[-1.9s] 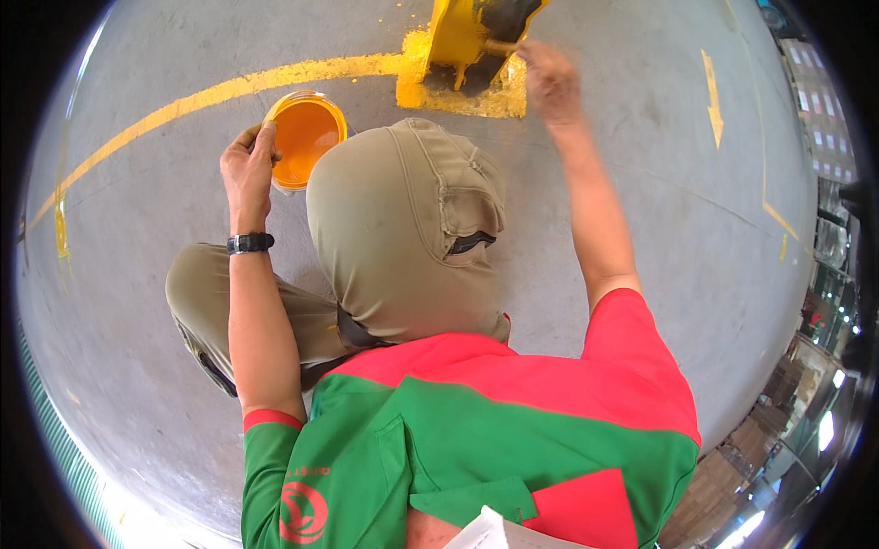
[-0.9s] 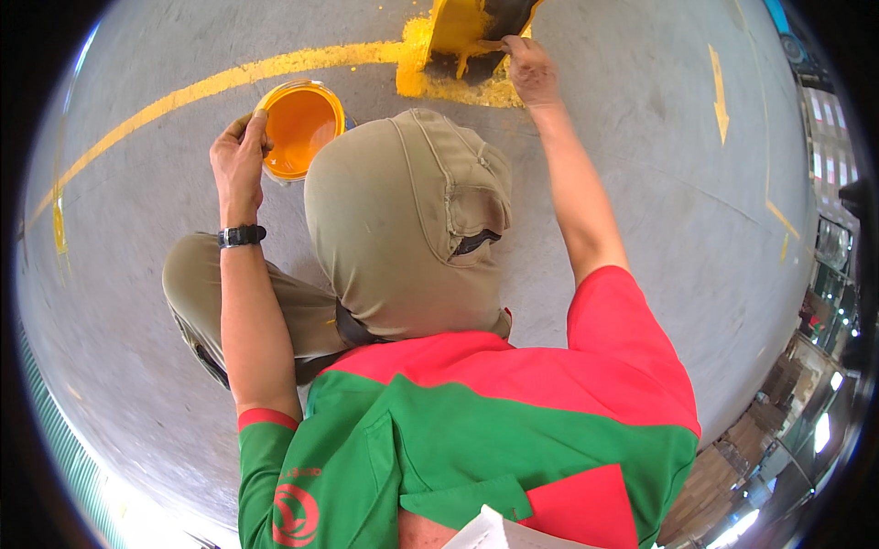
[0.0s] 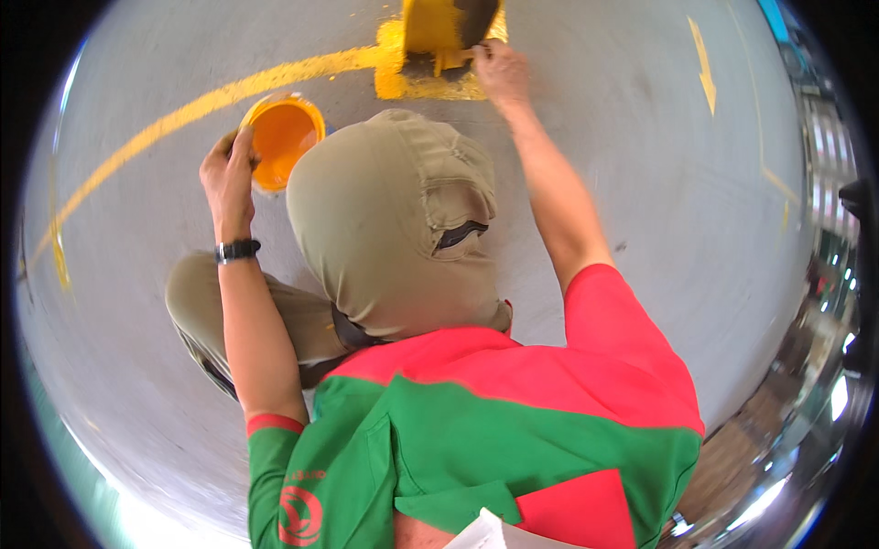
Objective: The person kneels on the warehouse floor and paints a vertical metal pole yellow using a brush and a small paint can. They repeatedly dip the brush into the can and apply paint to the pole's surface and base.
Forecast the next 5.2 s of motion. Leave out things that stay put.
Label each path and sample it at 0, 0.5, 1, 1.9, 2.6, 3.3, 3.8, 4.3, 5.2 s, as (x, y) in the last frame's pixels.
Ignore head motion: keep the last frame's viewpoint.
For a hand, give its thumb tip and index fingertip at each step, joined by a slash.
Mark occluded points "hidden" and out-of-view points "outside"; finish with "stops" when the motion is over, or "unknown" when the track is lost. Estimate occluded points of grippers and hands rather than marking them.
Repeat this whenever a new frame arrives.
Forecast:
small can of yellow paint: (282, 141) (272, 134) (268, 141) (274, 158) (264, 160) (268, 158) (259, 163) (256, 153) (304, 90)
wooden-handled paint brush: (460, 56) (467, 65) (452, 67) (441, 86) (424, 80) (459, 65) (404, 20) (274, 142) (452, 40)
left hand: (247, 129)/(251, 132) (229, 138)/(233, 146) (228, 140)/(232, 145) (242, 132)/(251, 128) (233, 138)/(241, 136) (237, 133)/(244, 133) (233, 134)/(242, 132) (234, 113)/(244, 115) (291, 34)/(293, 47)
right hand: (474, 45)/(480, 44) (480, 62)/(480, 64) (470, 61)/(473, 61) (468, 78)/(448, 78) (440, 64)/(433, 67) (481, 62)/(475, 65) (428, 8)/(416, 2) (285, 130)/(286, 130) (510, 35)/(504, 22)

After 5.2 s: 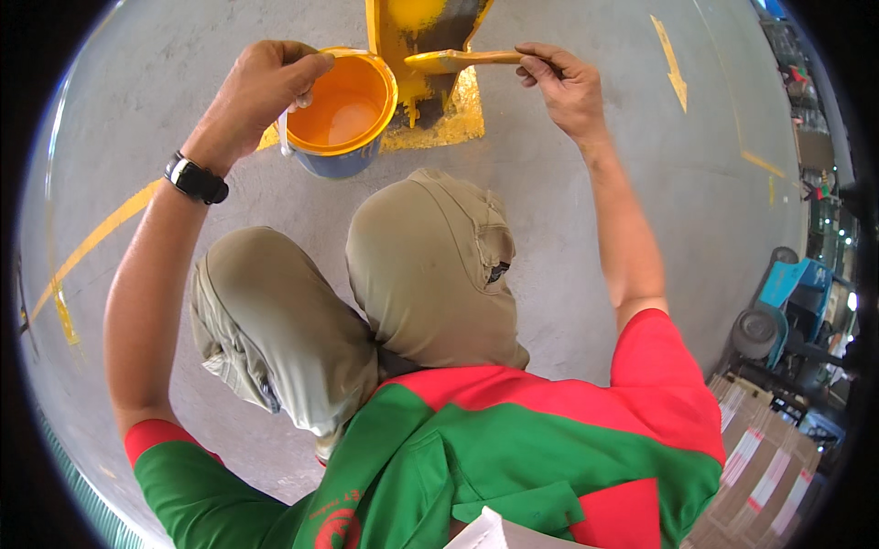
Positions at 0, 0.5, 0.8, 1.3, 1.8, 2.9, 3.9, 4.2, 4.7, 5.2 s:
small can of yellow paint: (339, 110) (333, 105) (325, 113) (344, 42) (360, 37) (355, 48) (335, 51) (333, 57) stops
wooden-handled paint brush: (467, 59) (455, 62) (489, 3) (485, 7) (470, 21) outside outside outside outside outside
left hand: (327, 59)/(323, 69) (318, 79)/(310, 91) (330, 78)/(320, 92) (346, 28)/(334, 41) (350, 22)/(342, 34) (343, 33)/(336, 45) (337, 34)/(333, 48) (337, 37)/(332, 51) (335, 40)/(331, 55) (334, 34)/(329, 48)
right hand: (518, 53)/(512, 41) (484, 89)/(466, 72) (516, 24)/(504, 3) (499, 19)/(485, 2) (485, 39)/(476, 20) outside outside outside outside outside

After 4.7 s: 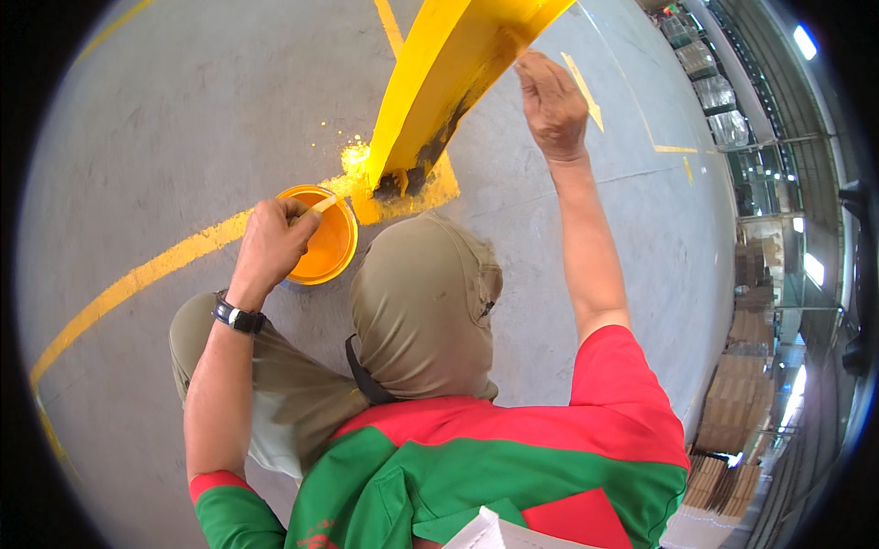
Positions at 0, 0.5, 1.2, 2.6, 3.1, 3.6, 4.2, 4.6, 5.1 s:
small can of yellow paint: (316, 236) (314, 236) (323, 251) (329, 227) (313, 242) (319, 247) (317, 256) stops
wooden-handled paint brush: (519, 45) (452, 126) (342, 228) (461, 149) (453, 136) (452, 132) (470, 114) (520, 73) (501, 94)
left hand: (312, 214)/(305, 225) (311, 206)/(303, 217) (329, 201)/(321, 202) (328, 192)/(321, 197) (314, 210)/(307, 214) (318, 221)/(311, 226) (317, 232)/(309, 240) (321, 242)/(311, 251) (320, 245)/(310, 251)
right hand: (527, 77)/(521, 63) (480, 127)/(478, 117) (342, 242)/(332, 236) (512, 158)/(502, 155) (461, 170)/(451, 162) (457, 167)/(447, 161) (467, 130)/(470, 123) (518, 99)/(523, 91) (505, 128)/(503, 118)

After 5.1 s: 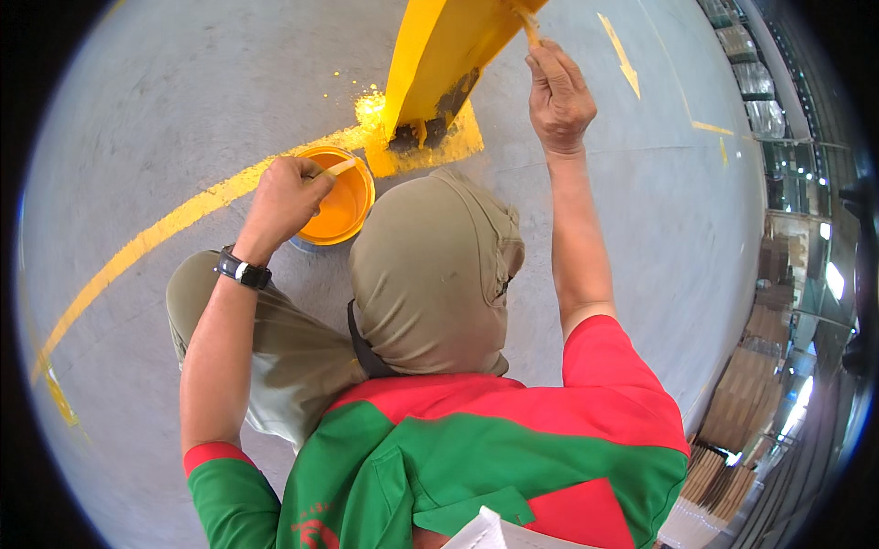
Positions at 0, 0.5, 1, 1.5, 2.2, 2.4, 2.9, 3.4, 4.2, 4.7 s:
wooden-handled paint brush: (529, 27) (458, 92) (457, 106) (440, 121) (459, 101) (440, 119) (440, 101) (437, 124) (374, 140) (349, 178)
left hand: (328, 178)/(319, 187) (325, 185)/(315, 197) (325, 181)/(316, 191) (322, 183)/(311, 193) (318, 179)/(306, 192) (321, 174)/(308, 186) (324, 174)/(310, 186) (328, 165)/(314, 168) (332, 143)/(325, 149) (344, 136)/(335, 132)
right hand: (534, 64)/(532, 51) (455, 132)/(441, 117) (455, 143)/(451, 139) (446, 152)/(430, 140) (476, 116)/(470, 107) (458, 122)/(447, 113) (460, 101)/(447, 96) (460, 123)/(452, 126) (436, 118)/(416, 113) (363, 173)/(352, 167)

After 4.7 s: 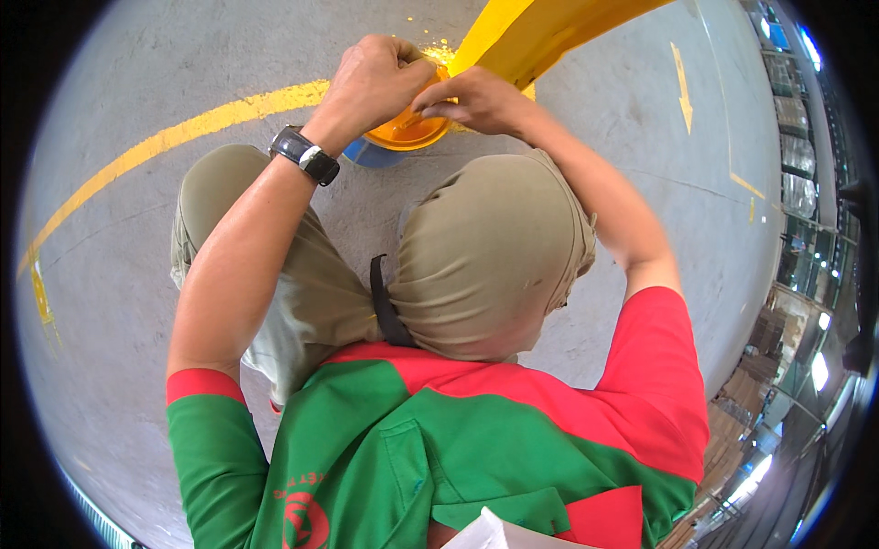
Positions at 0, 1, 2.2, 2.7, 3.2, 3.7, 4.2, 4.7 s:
small can of yellow paint: (400, 115) (412, 97) (395, 112) (385, 120) (385, 132) (379, 133) stops
wooden-handled paint brush: (411, 117) (514, 93) (532, 68) (517, 78) (499, 88) (507, 78) (506, 86) (510, 84)
left hand: (425, 68)/(412, 65) (432, 52)/(415, 53) (401, 79)/(386, 85) (392, 88)/(373, 101) (386, 99)/(366, 116) (384, 96)/(365, 106) stops
right hand: (427, 115)/(416, 106) (567, 127)/(546, 125) (553, 81)/(544, 69) (544, 91)/(531, 79) (526, 89)/(511, 81) (528, 78)/(512, 72) (527, 84)/(517, 76) (526, 86)/(516, 77)

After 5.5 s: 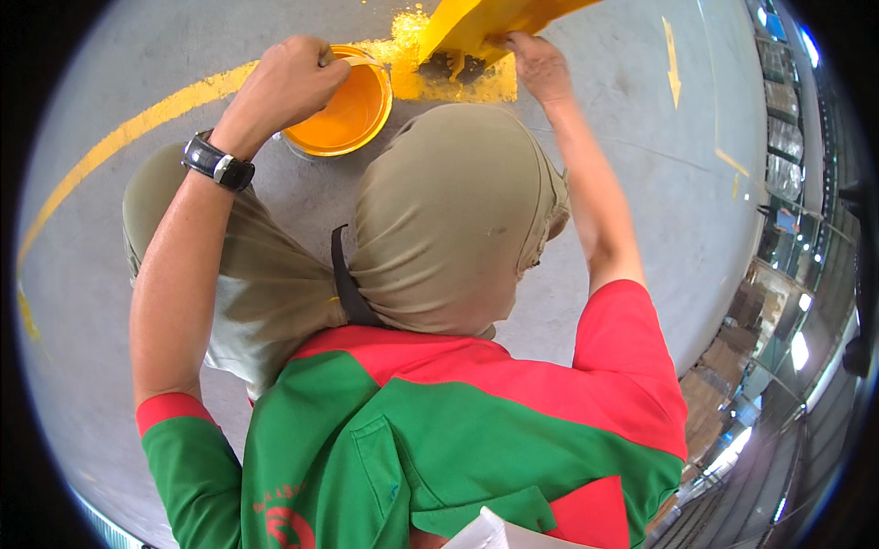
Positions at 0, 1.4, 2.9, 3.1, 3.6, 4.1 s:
small can of yellow paint: (338, 104) (333, 102) (317, 93) (318, 91) (316, 85) (317, 77)
wooden-handled paint brush: (499, 43) (513, 35) (483, 54) (481, 64) (479, 61) (457, 54)
left hand: (336, 62)/(318, 74) (334, 60)/(316, 67) (286, 85)/(263, 89) (291, 72)/(269, 78) (282, 67)/(276, 65) (284, 63)/(277, 65)
right hand: (517, 47)/(512, 39) (538, 38)/(535, 31) (494, 53)/(499, 49) (496, 54)/(498, 55) (492, 61)/(492, 53) (468, 54)/(459, 44)

